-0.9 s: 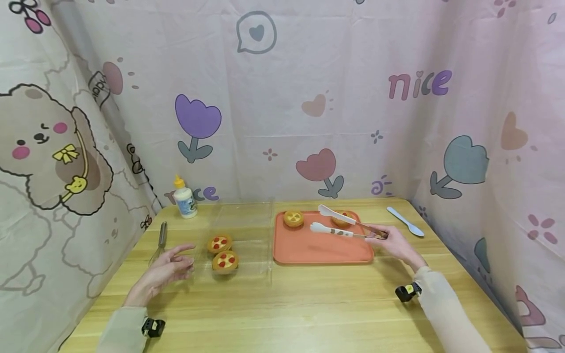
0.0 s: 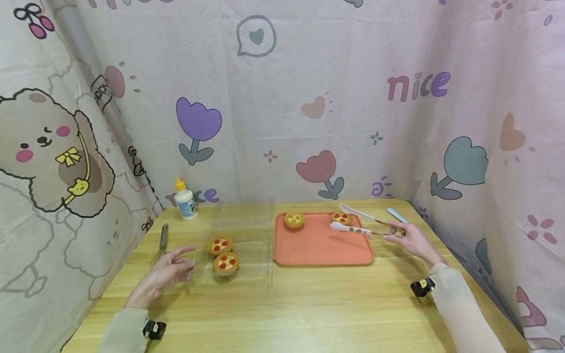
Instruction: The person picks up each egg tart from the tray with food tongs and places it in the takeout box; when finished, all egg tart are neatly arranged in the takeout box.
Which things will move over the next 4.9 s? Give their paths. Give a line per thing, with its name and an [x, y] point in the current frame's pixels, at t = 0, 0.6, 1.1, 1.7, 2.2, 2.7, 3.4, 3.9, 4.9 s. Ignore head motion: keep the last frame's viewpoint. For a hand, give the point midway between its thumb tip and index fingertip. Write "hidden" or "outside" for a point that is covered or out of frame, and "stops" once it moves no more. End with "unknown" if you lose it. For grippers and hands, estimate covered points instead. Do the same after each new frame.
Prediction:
white-tipped food tongs: [368, 224] [369, 223] [369, 223] [369, 222] [367, 222] [351, 227] [339, 230] [326, 231] [306, 231]
egg tart with red topping: [341, 219] [341, 219] [341, 219] [341, 220] [338, 217] [320, 224] [307, 229] [293, 230] [274, 231]
right hand: [383, 232] [384, 231] [383, 231] [383, 231] [380, 231] [364, 234] [352, 236] [337, 236] [319, 235]

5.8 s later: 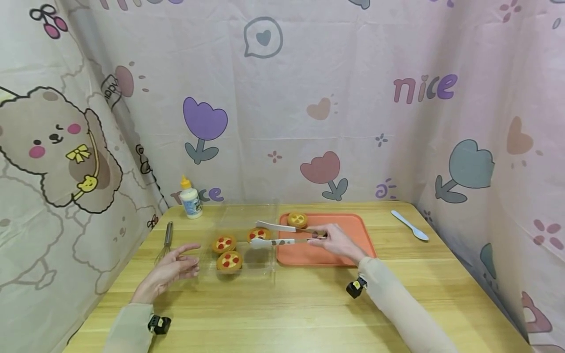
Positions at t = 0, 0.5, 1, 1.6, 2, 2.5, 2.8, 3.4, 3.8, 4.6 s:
white-tipped food tongs: [290, 235] [282, 237] [277, 236] [274, 238] [278, 236] [275, 236] [277, 235] [287, 230] [299, 228] [316, 225]
egg tart with red topping: [259, 237] [253, 241] [250, 240] [249, 244] [251, 243] [247, 244] stops
right hand: [301, 238] [293, 238] [286, 236] [283, 238] [285, 235] [284, 236] [286, 236] [296, 233] [307, 231] [322, 226]

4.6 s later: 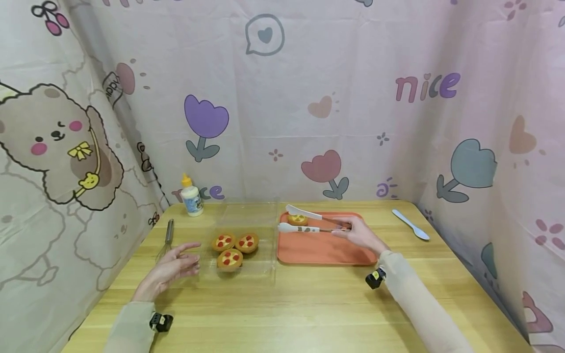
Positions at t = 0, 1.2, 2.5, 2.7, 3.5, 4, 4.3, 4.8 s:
white-tipped food tongs: [317, 224] [327, 220] [326, 222] [326, 222] [321, 222] [312, 226] [304, 229] [300, 231]
egg tart with yellow topping: [298, 219] [298, 219] [297, 218] [297, 218] [290, 220] [278, 227] [271, 231] [266, 235]
right hand: [323, 225] [334, 224] [334, 227] [335, 226] [332, 226] [322, 228] [316, 231] [312, 233]

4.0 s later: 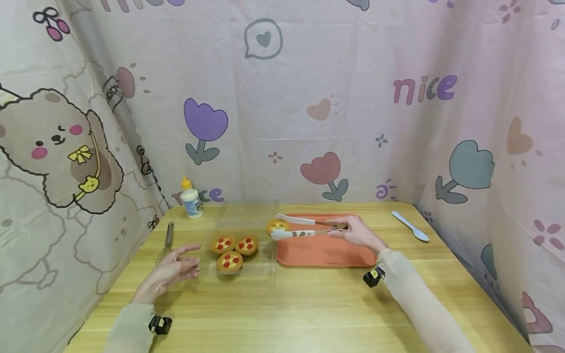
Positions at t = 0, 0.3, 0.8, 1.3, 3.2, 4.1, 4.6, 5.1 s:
white-tipped food tongs: [312, 227] [304, 231] [300, 233] [292, 237] hidden [300, 234] [316, 230] [326, 230]
egg tart with yellow topping: [278, 228] [270, 233] [266, 236] [259, 241] hidden [257, 261] stops
right hand: [322, 230] [316, 232] [312, 234] [305, 238] unknown

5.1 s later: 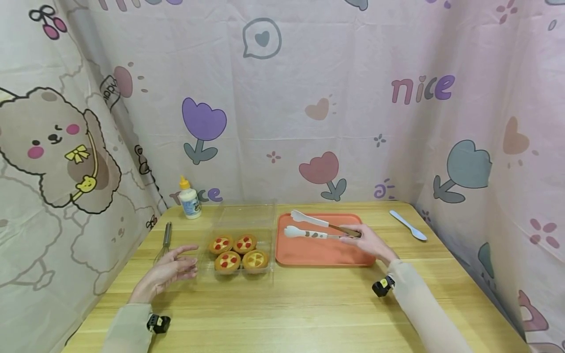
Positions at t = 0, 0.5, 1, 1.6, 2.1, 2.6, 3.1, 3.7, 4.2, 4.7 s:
white-tipped food tongs: [324, 229] [338, 226] [356, 223] [377, 222] [386, 225] [395, 229] [396, 232] [396, 239] stops
right hand: [335, 236] [350, 234] [368, 233] [388, 233] [400, 239] [410, 242] [411, 248] [408, 261] [406, 267] [405, 265]

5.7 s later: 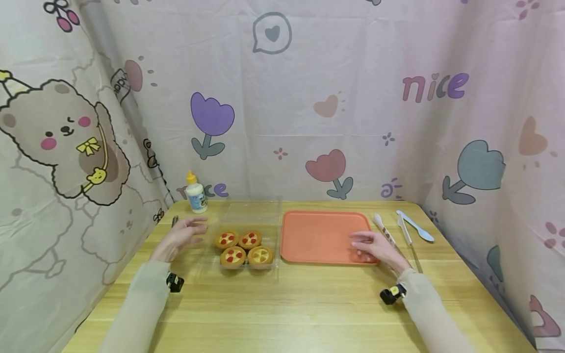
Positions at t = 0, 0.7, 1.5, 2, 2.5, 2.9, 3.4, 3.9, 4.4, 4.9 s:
left hand: [199, 224] [202, 218] [206, 219] [207, 219] [203, 215] [206, 218] [202, 220] [199, 227] [195, 245] [193, 253]
right hand: [348, 242] [290, 228] [270, 220] [270, 218] [271, 217] [271, 218] [272, 222] [272, 224] [271, 238] [273, 246]

